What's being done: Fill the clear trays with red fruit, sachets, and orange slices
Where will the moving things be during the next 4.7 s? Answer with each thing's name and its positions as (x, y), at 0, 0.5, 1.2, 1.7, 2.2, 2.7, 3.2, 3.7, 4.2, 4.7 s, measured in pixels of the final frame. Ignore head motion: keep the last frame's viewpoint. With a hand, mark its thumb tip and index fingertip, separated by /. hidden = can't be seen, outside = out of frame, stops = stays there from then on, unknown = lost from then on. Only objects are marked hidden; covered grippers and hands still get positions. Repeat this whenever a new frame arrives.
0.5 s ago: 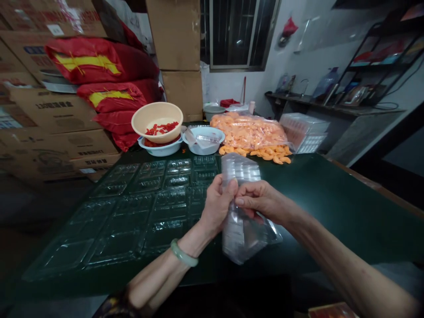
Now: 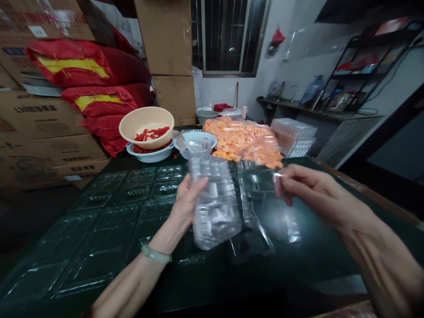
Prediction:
stack of clear plastic trays: (215, 201) (193, 197) (223, 195) (228, 213) (225, 203) (207, 193) (228, 202) (260, 223) (269, 221) (223, 188)
clear plastic tray: (268, 201) (262, 181) hidden hidden hidden (254, 177) stops
clear plastic tray: hidden hidden hidden hidden (253, 199) (292, 229) (276, 221) (279, 225) stops
left hand: (208, 180)/(204, 175) (187, 175)/(182, 170) (223, 173)/(213, 170) (223, 180)/(219, 181) (223, 178)/(214, 172) (203, 171)/(197, 167) (226, 177)/(220, 175) (260, 188)/(252, 191) (280, 197)/(263, 185) (221, 166)/(215, 161)
right hand: (279, 183)/(286, 193) (273, 178)/(279, 180) (244, 172)/(248, 176) (222, 202)/(233, 204) (262, 194)/(267, 203) (313, 218)/(320, 224) (296, 208)/(300, 209) (253, 211)/(264, 216) (269, 212)/(276, 223) (342, 188)/(347, 194)

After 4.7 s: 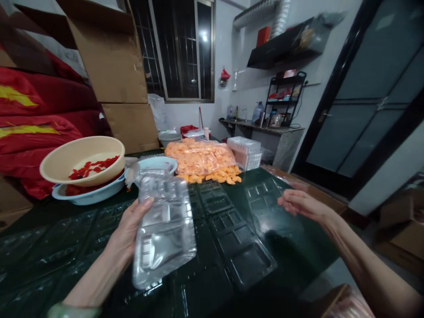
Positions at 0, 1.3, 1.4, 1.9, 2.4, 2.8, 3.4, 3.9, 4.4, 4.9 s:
stack of clear plastic trays: (164, 230) (173, 230) (172, 230) (172, 232) (179, 240) (185, 244) (210, 242) (223, 242) (221, 254) (224, 232)
clear plastic tray: (268, 203) (246, 197) (245, 198) (245, 197) (245, 197) (244, 197) (252, 199) stops
left hand: (159, 203)/(156, 197) (168, 208)/(163, 199) (166, 209)/(162, 200) (165, 210)/(163, 199) (171, 212)/(171, 204) (178, 216)/(176, 206) (208, 211)/(201, 203) (216, 219)/(206, 214) (221, 215)/(216, 218) (218, 205)/(212, 196)
right hand: (281, 198)/(287, 203) (248, 218)/(255, 218) (247, 217)/(254, 217) (243, 212)/(242, 209) (244, 213)/(243, 210) (251, 217)/(254, 217) (223, 210)/(226, 217) (206, 238)/(214, 239) (217, 244)/(225, 241) (273, 224)/(279, 235)

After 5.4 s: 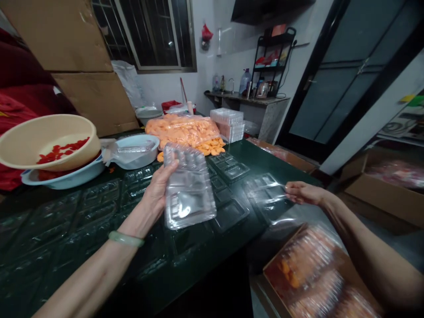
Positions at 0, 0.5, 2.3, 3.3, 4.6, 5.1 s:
stack of clear plastic trays: (189, 187) (206, 185) (189, 171) (215, 170) (184, 177) (203, 177)
clear plastic tray: (266, 195) (258, 197) (256, 200) stops
left hand: (181, 164)/(179, 158) (199, 163)/(200, 161) (183, 152)/(182, 150) (212, 143)/(212, 151) (182, 157)/(182, 152) (198, 159)/(200, 156)
right hand: (281, 190)/(290, 192) (272, 190)/(271, 189) unknown

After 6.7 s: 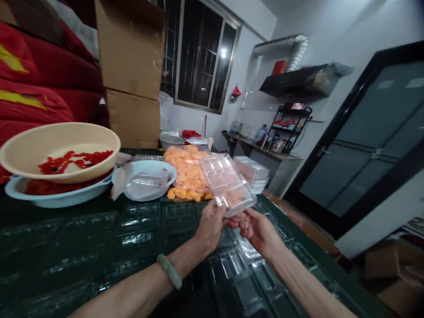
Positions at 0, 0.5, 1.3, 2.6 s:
stack of clear plastic trays: (227, 185) (240, 156) (249, 164) hidden
left hand: (231, 202)/(228, 204) (225, 184)/(226, 187) (179, 191)/(182, 196) (113, 191)/(104, 181)
right hand: (243, 207)/(242, 213) (254, 162)/(260, 169) (250, 166)/(256, 168) (189, 188)/(192, 169)

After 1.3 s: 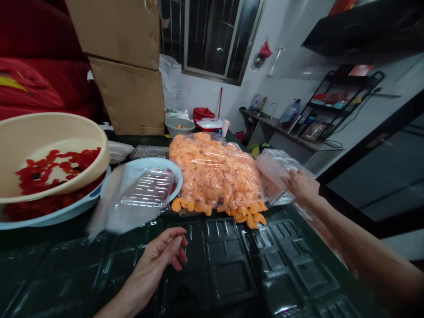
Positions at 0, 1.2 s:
left hand: (179, 235)/(185, 234) (78, 240)/(65, 223)
right hand: (283, 177)/(291, 178) (196, 220)/(200, 193)

